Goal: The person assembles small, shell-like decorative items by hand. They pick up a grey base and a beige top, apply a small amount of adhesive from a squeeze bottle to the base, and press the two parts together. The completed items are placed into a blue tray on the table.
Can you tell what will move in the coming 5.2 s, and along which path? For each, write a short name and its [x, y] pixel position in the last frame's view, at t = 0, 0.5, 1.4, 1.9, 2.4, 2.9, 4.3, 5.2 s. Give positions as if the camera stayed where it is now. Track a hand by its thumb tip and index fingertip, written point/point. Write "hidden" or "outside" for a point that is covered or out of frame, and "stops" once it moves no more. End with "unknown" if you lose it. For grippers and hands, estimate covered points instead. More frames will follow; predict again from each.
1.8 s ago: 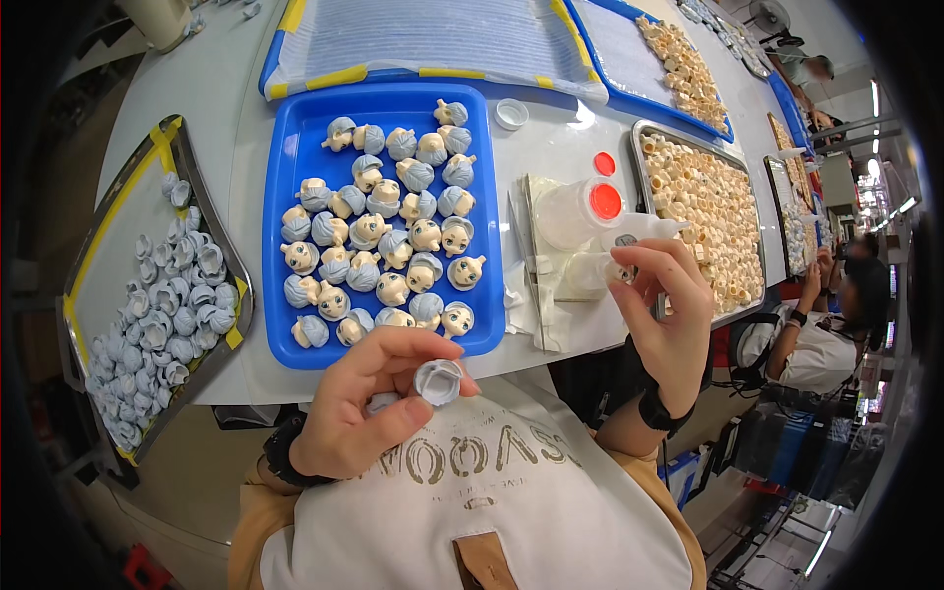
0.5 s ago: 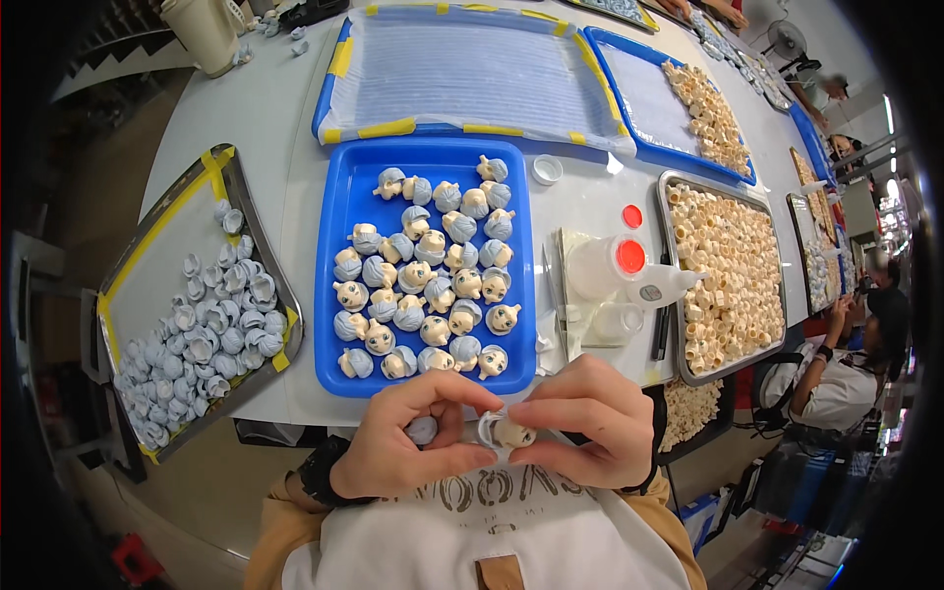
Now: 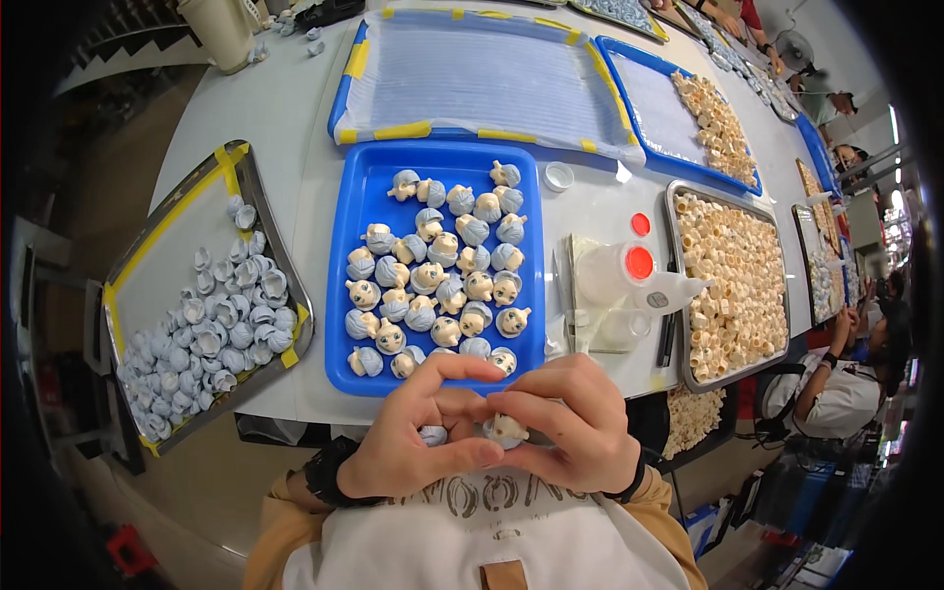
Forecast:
grey-blue doll hair shell: [500, 435] [504, 439] [491, 442] [482, 440] [485, 441] [483, 445] [424, 458] [477, 459]
beige doll face piece: [509, 428] [506, 428] [492, 424] [481, 424] [484, 423] [485, 425] [425, 435] hidden
small white tissue: hidden hidden hidden hidden hidden [583, 443] [462, 410] hidden
left hand: [496, 452]/[491, 375] [495, 454]/[500, 378] [468, 437]/[485, 358] [470, 459]/[491, 392] [473, 457]/[495, 407] [474, 464]/[494, 407] [390, 484]/[432, 404] [483, 485]/[497, 430]
right hand: [493, 458]/[502, 400] [492, 454]/[509, 407] [475, 463]/[491, 404] [587, 416]/[612, 376] [583, 377]/[588, 351] [568, 452]/[580, 428] [500, 453]/[480, 423] [495, 467]/[489, 438]

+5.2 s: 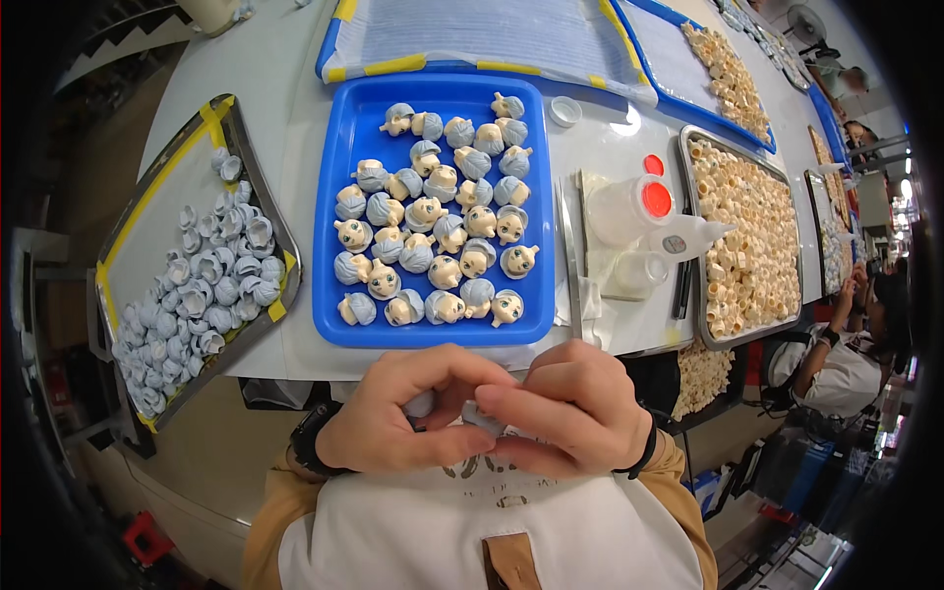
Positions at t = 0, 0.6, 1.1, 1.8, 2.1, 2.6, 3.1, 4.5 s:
grey-blue doll hair shell: [481, 417] [498, 356] [511, 308] stops
grey-blue doll hair shell: [419, 403] [374, 351] [432, 370] [503, 421] [504, 418] [464, 364] [474, 363] [516, 400]
beige doll face piece: hidden hidden hidden [545, 408] [519, 391] [661, 271] [667, 278] [520, 386]
left hand: [488, 448]/[503, 385] [358, 374]/[357, 331] [401, 372]/[459, 342] [481, 445]/[523, 393] [484, 443]/[525, 378] [454, 391]/[479, 316] [461, 394]/[477, 312] [490, 389]/[487, 283]
right hand: [500, 427]/[493, 394] [551, 349]/[532, 310] [677, 340]/[693, 318] [578, 447]/[568, 432] [534, 408]/[542, 379] [670, 286]/[674, 254] [671, 294]/[687, 266] [514, 417]/[519, 356]

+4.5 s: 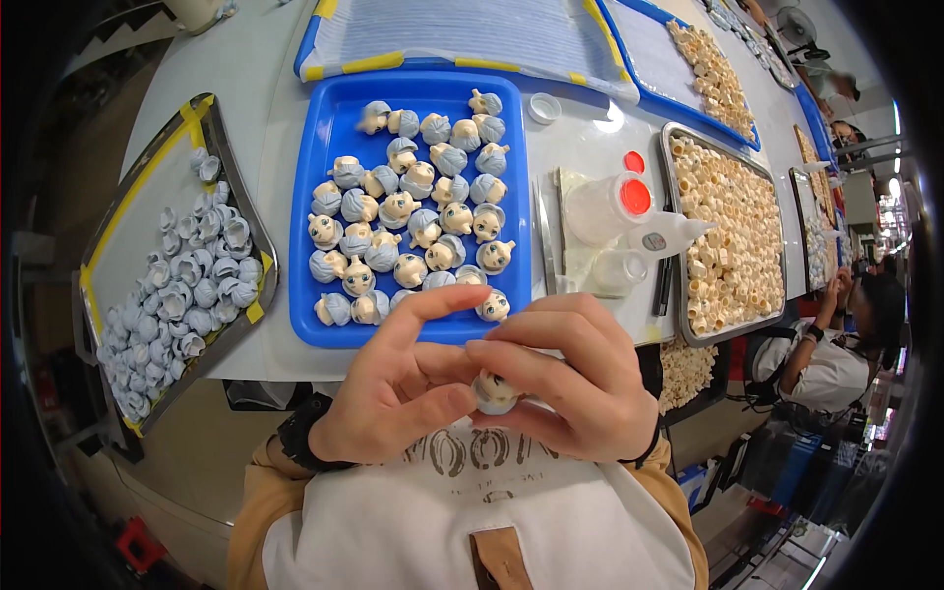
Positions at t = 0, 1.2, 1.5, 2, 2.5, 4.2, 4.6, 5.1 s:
grey-blue doll hair shell: [494, 400] [501, 283] stops
beige doll face piece: [497, 386] [506, 267] stops
handful of grey-blue hair shells: hidden [215, 181] [215, 181] [215, 181] [216, 186] [207, 182] [109, 175] [398, 435]
left hand: [466, 390]/[464, 283] [155, 412]/[105, 391] [145, 462]/[77, 360] [200, 178]/[192, 146] [230, 206]/[225, 173] [217, 195]/[220, 174] [109, 144]/[131, 138] [416, 411]/[441, 356]
right hand: [491, 417]/[495, 356] [545, 311]/[520, 275] [548, 315]/[522, 269] [525, 340]/[520, 278] [510, 348]/[502, 296] [507, 360]/[499, 323] [515, 358]/[516, 310] [398, 427]/[401, 437]

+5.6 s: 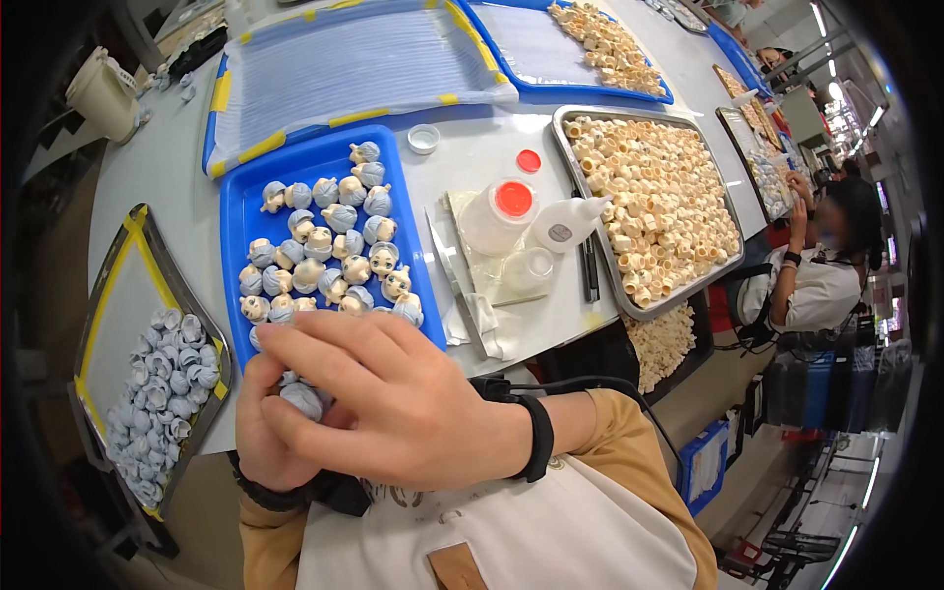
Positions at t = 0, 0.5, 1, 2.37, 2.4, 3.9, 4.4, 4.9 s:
handful of grey-blue hair shells: [301, 397] [316, 448] [364, 452] [341, 431] [339, 431] [370, 433] [359, 430] [360, 433]
beige doll face piece: hidden hidden hidden hidden hidden [439, 422] [429, 416] [554, 265]
left hand: [259, 356]/[309, 326] [309, 428]/[335, 380] [346, 418]/[382, 394] [335, 461]/[360, 416] [331, 462]/[356, 415] [413, 452]/[422, 402] [399, 446]/[405, 398] [398, 458]/[411, 405]
right hand: [323, 429]/[304, 406] [342, 469]/[333, 452] [363, 473]/[364, 453] [391, 465]/[394, 444] [389, 465]/[391, 445] [454, 444]/[442, 408] [457, 415]/[439, 393] [562, 280]/[553, 249]

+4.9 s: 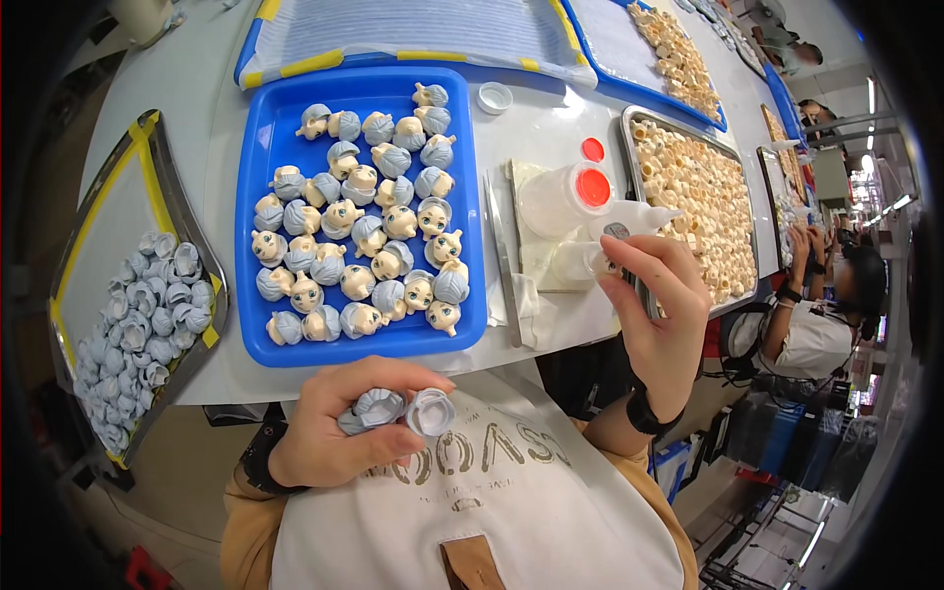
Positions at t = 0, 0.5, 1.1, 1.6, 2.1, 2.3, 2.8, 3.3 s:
small white tissue: hidden hidden [518, 415] hidden hidden hidden hidden [494, 323]
handful of grey-blue hair shells: [373, 410] [374, 413] [385, 402] [393, 414] [383, 395] [394, 398] [408, 404] [353, 401]
grey-blue doll hair shell: [429, 412] [432, 417] [443, 401] [451, 414] [436, 390] [447, 386] [458, 386] [439, 345]
beige doll face piece: [609, 264] [608, 269] [467, 406] [473, 420] [452, 388] [459, 375] [461, 372] [444, 341]
left hand: [420, 447]/[439, 387] [425, 450]/[439, 388] [442, 428]/[451, 368] [452, 444]/[455, 393] [419, 400]/[436, 369] [428, 395]/[444, 378] [439, 382]/[454, 393] [365, 383]/[399, 385]
right hand: [611, 281]/[614, 248] [613, 287]/[627, 259] [479, 425]/[483, 385] [484, 438]/[482, 389] [434, 415]/[449, 350] [442, 410]/[455, 346] [436, 403]/[448, 351] [461, 356]/[438, 317]

